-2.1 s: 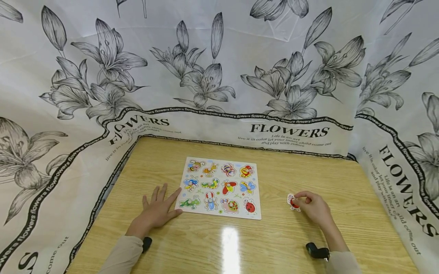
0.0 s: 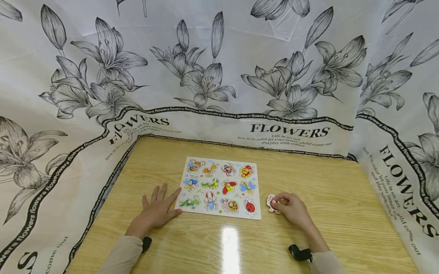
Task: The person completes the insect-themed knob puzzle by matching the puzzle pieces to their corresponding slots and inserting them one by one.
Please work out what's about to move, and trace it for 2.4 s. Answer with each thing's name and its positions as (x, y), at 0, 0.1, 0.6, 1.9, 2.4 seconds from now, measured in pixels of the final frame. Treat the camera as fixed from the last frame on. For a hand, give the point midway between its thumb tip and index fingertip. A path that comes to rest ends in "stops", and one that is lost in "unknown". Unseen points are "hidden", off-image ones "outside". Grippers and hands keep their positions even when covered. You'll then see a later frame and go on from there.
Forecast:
red ladybug puzzle piece: (273, 203) (270, 203) (259, 204) (250, 205) hidden
right hand: (278, 201) (276, 201) (264, 201) (254, 203) unknown

